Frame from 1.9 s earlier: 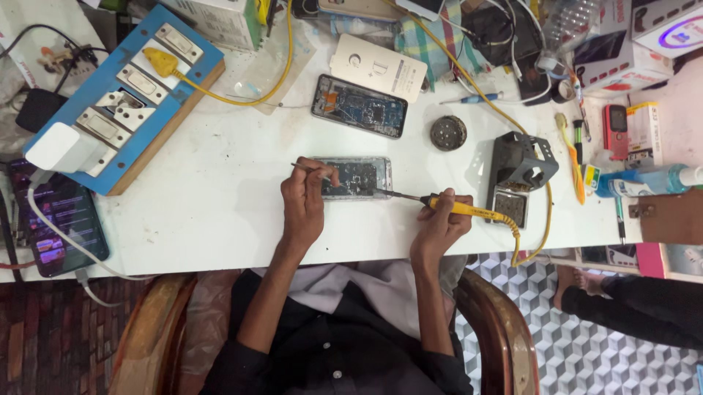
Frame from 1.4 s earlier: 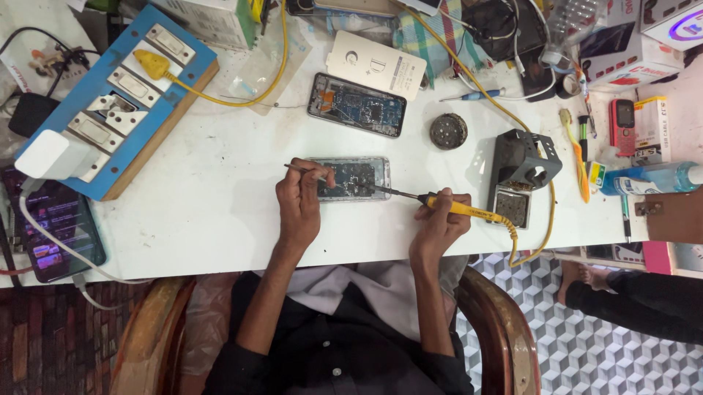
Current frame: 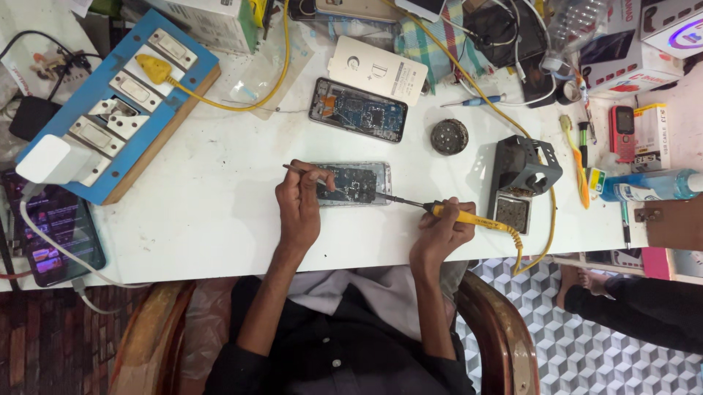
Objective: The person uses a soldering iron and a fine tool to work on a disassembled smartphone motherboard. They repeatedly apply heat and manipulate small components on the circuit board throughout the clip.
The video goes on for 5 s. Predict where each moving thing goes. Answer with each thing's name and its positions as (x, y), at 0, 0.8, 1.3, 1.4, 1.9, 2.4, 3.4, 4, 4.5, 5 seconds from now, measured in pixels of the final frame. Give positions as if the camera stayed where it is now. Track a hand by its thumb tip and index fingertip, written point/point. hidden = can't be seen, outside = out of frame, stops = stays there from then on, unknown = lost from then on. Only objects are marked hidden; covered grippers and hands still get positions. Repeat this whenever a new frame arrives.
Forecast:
yellow soldering iron: (453, 214) (448, 210) (449, 209) (451, 210) (450, 210) (450, 208) (449, 222) (446, 233) (443, 236) (453, 224)
right hand: (455, 198)/(446, 213) (451, 195)/(445, 211) (451, 194)/(441, 209) (455, 196)/(444, 211) (453, 194)/(442, 208) (452, 193)/(442, 208) (451, 207)/(431, 222) (443, 219)/(443, 222) (441, 225)/(442, 225) (458, 208)/(451, 216)

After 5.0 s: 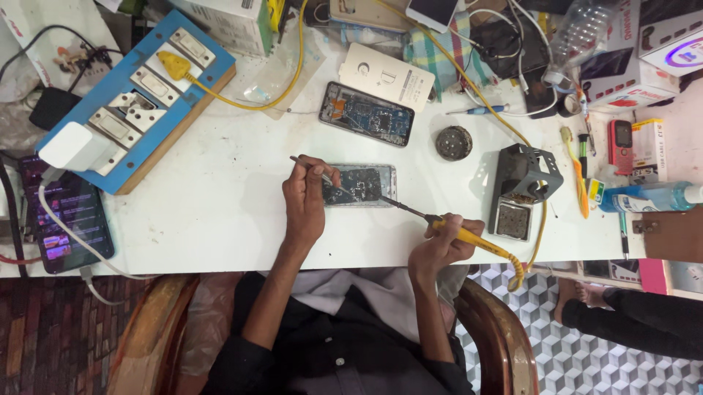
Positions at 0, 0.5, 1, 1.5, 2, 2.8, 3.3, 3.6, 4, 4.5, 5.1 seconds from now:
yellow soldering iron: (455, 230) (453, 218) (452, 210) (455, 212) (452, 210) (451, 224) (452, 225) (449, 221) stops
right hand: (460, 215)/(452, 223) (460, 204)/(449, 217) (454, 201)/(442, 200) (458, 207)/(447, 203) (456, 206)/(444, 201) (456, 209)/(442, 220) (454, 210)/(442, 219) (449, 206)/(439, 217) (445, 204)/(432, 217) (448, 207)/(438, 220) (448, 204)/(438, 216)

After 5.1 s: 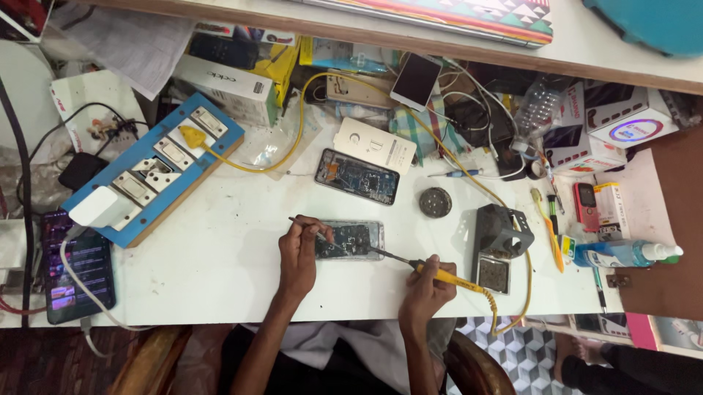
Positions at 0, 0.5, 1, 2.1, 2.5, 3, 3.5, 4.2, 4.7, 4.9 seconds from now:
right hand: (435, 256)/(426, 268) (432, 258)/(425, 267) (438, 261)/(428, 276) (437, 256)/(429, 273) (433, 258)/(421, 271) (443, 260)/(429, 274) (440, 254)/(428, 272) (441, 255)/(431, 270) (447, 260)/(441, 273) (446, 259)/(441, 274)

